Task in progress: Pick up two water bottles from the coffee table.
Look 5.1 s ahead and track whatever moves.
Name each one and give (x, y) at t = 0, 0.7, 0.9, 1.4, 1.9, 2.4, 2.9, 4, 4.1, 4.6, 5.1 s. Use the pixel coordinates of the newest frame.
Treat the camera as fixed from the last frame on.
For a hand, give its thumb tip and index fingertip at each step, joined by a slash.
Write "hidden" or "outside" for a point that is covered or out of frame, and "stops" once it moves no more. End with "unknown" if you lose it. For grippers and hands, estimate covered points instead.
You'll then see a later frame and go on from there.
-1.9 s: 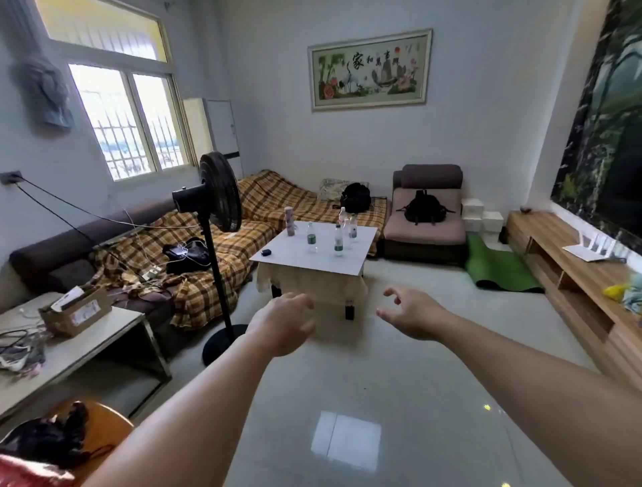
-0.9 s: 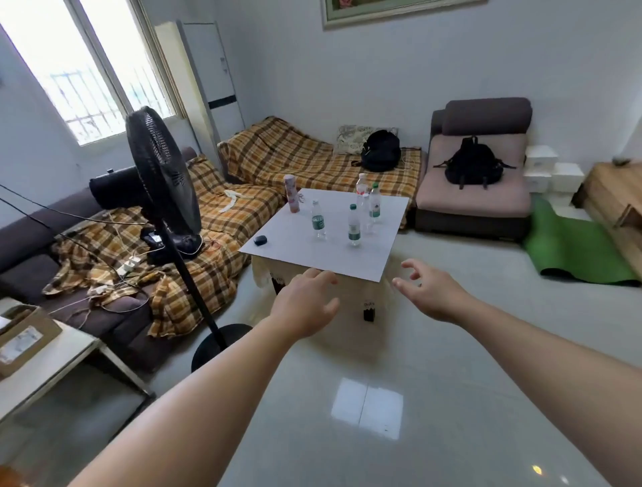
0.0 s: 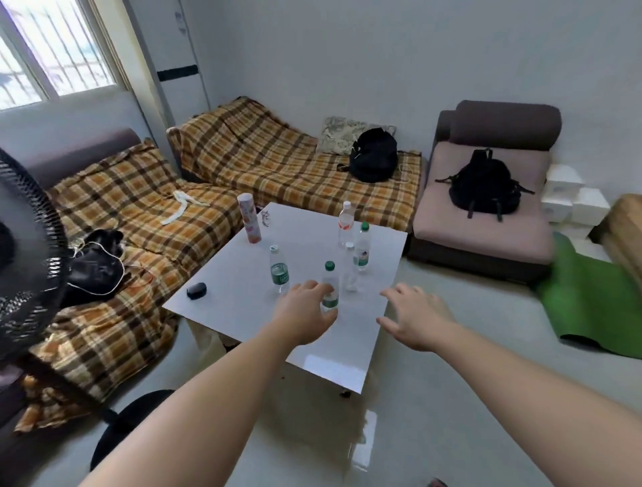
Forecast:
white-capped water bottle with dark green label: (279, 270) (279, 270) (279, 270) (279, 270) (279, 270) (279, 270) (279, 270) (278, 245) (277, 236) (278, 250) (307, 249)
water bottle with red label: (345, 223) (345, 223) (345, 223) (345, 223) (345, 223) (344, 227) (327, 234) (304, 219) (301, 211) (285, 213) (320, 202)
left hand: (338, 306)/(331, 287) (355, 249)/(348, 241) (340, 245)/(333, 240) (324, 234)/(317, 232) (340, 214)/(333, 216) (325, 221)/(318, 222) (285, 237)/(267, 236) (277, 220)/(272, 217) (278, 210)/(272, 208) (283, 218)/(274, 218) (310, 213)/(302, 214)
right hand: (376, 314)/(381, 291) (383, 245)/(378, 234) (374, 240)/(369, 231) (356, 218)/(353, 214) (352, 201)/(344, 199) (345, 210)/(340, 212) (331, 218)/(325, 218) (305, 200)/(298, 202) (301, 193)/(295, 192) (286, 197)/(279, 194) (311, 178)/(301, 177)

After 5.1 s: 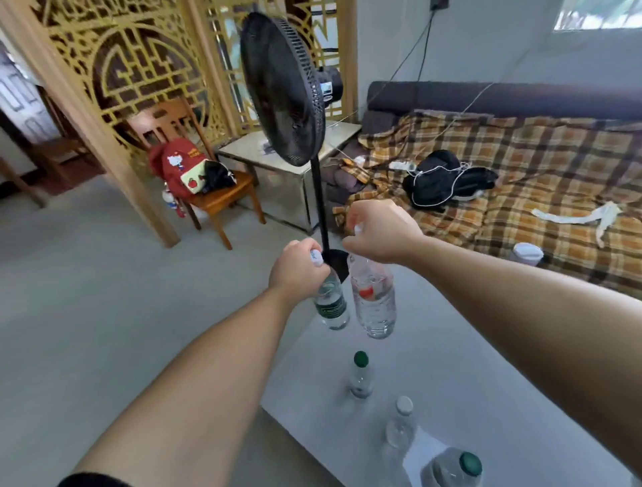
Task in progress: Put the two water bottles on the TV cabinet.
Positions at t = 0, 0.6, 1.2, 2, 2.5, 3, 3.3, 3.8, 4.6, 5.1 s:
white-capped water bottle with dark green label: (330, 297) (36, 456) hidden hidden hidden hidden hidden hidden hidden hidden
water bottle with red label: (372, 291) (104, 399) hidden hidden hidden hidden hidden hidden hidden outside
left hand: (321, 266)/(320, 257) outside unknown
right hand: (345, 241)/(350, 229) (25, 393)/(42, 374) unknown

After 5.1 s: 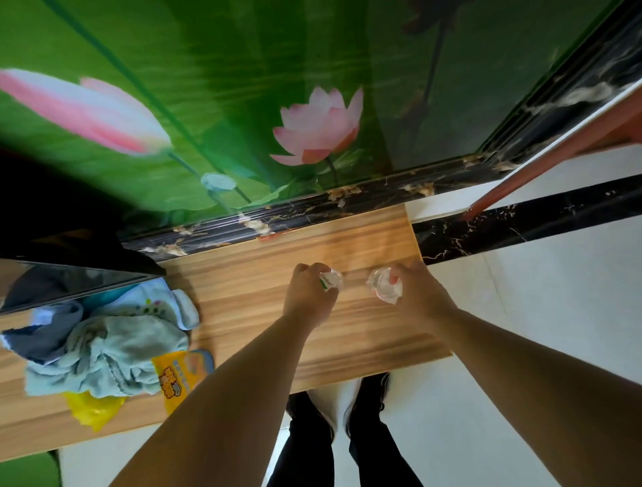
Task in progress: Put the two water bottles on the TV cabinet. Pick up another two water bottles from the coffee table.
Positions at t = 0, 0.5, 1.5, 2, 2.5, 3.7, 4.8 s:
left hand: (330, 288)/(328, 269) (332, 282)/(333, 256) outside unknown
right hand: (396, 303)/(391, 278) (394, 296)/(394, 261) outside unknown

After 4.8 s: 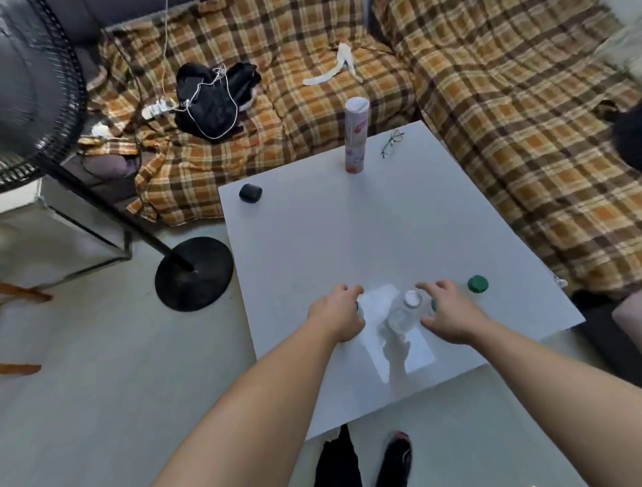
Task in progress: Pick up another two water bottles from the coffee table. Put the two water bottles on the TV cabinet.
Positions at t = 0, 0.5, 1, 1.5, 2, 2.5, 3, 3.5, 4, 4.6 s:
green-capped water bottle with green and white label: (358, 308) (354, 311) (342, 313) (369, 297) (602, 294) outside hidden hidden hidden hidden
clear unlabeled bottle with white cap: (404, 312) (399, 314) (399, 295) (454, 280) outside hidden hidden hidden hidden hidden
left hand: (357, 313)/(360, 288) (348, 309)/(352, 299) (337, 314)/(344, 304) (395, 292)/(395, 272) outside unknown
right hand: (421, 314)/(417, 284) (408, 304)/(404, 293) (417, 281)/(417, 267) (483, 248)/(485, 230) outside unknown

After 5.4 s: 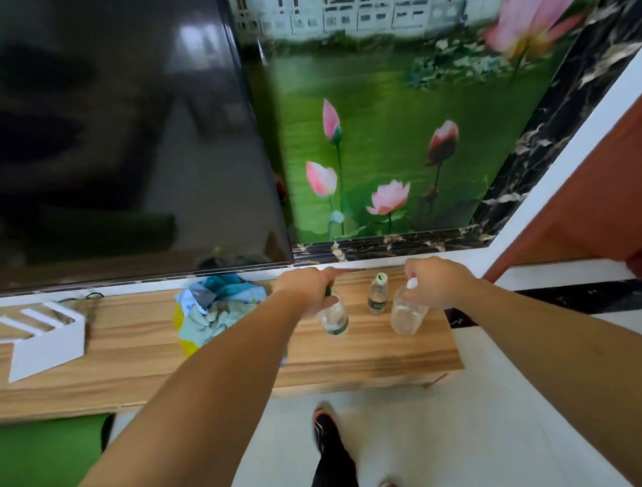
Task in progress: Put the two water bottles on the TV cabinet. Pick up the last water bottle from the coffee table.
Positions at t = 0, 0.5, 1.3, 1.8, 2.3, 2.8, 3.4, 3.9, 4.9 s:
green-capped water bottle with green and white label: (333, 312) (321, 282) (334, 294) (336, 307) (333, 310) (333, 310) (333, 310) hidden hidden
clear unlabeled bottle with white cap: (408, 308) (370, 294) (357, 296) (353, 305) (360, 311) (360, 311) (360, 311) hidden hidden
left hand: (337, 296)/(330, 277) (318, 277)/(321, 270) (332, 288)/(334, 281) (331, 301)/(334, 292) (320, 281)/(320, 270) (313, 203)/(310, 188) (215, 295)/(193, 278) unknown
right hand: (401, 291)/(412, 285) (366, 279)/(374, 272) (364, 291)/(355, 282) (362, 298)/(351, 288) (353, 279)/(350, 265) (345, 181)/(343, 173) (265, 251)/(255, 244) outside unknown

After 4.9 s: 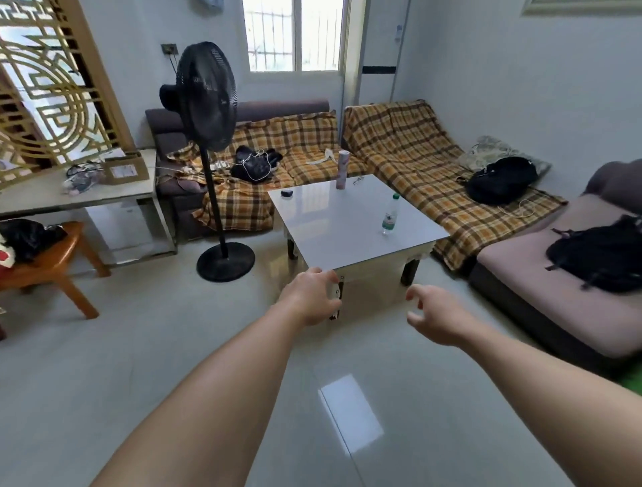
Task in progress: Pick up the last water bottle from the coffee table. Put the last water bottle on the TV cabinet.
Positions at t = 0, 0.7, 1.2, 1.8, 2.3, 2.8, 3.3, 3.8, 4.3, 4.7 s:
green-capped water bottle with green and white label: (390, 215) (390, 215) (390, 215) (390, 215) (390, 215) (388, 206) (407, 189) (466, 236) (495, 423) outside
left hand: (337, 295)/(337, 278) (411, 233)/(411, 225) (393, 195)/(392, 189) (383, 184)/(383, 180) (378, 191)/(376, 190) (367, 185)/(366, 185) (370, 173)/(372, 172) (440, 199)/(450, 199) (500, 323)/(525, 336) (465, 472)/outside
right hand: (405, 311)/(405, 297) (454, 234)/(453, 230) (427, 198)/(424, 196) (407, 186)/(407, 185) (394, 197)/(389, 196) (391, 188)/(389, 189) (409, 172)/(409, 171) (478, 213)/(477, 212) (498, 394)/(507, 388) outside

